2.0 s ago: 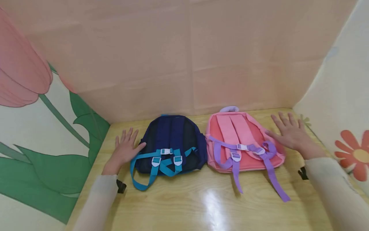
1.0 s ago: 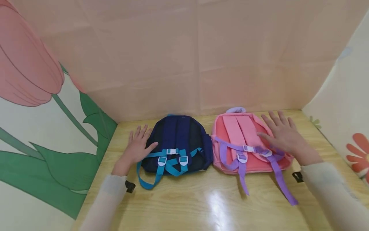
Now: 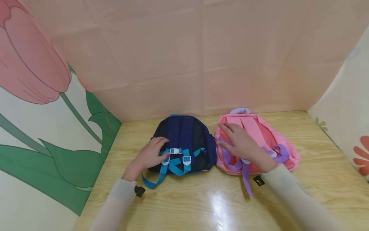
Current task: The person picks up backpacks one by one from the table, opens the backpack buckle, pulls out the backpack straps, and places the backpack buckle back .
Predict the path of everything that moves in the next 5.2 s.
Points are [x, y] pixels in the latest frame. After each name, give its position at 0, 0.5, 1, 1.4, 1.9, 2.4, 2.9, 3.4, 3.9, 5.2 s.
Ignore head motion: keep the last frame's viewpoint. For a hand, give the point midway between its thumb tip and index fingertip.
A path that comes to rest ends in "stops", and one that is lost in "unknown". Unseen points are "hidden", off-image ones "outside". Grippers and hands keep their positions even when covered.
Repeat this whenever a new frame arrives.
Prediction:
right hand: [226, 133] [209, 138] [197, 142] [192, 145] [187, 148] [185, 150] stops

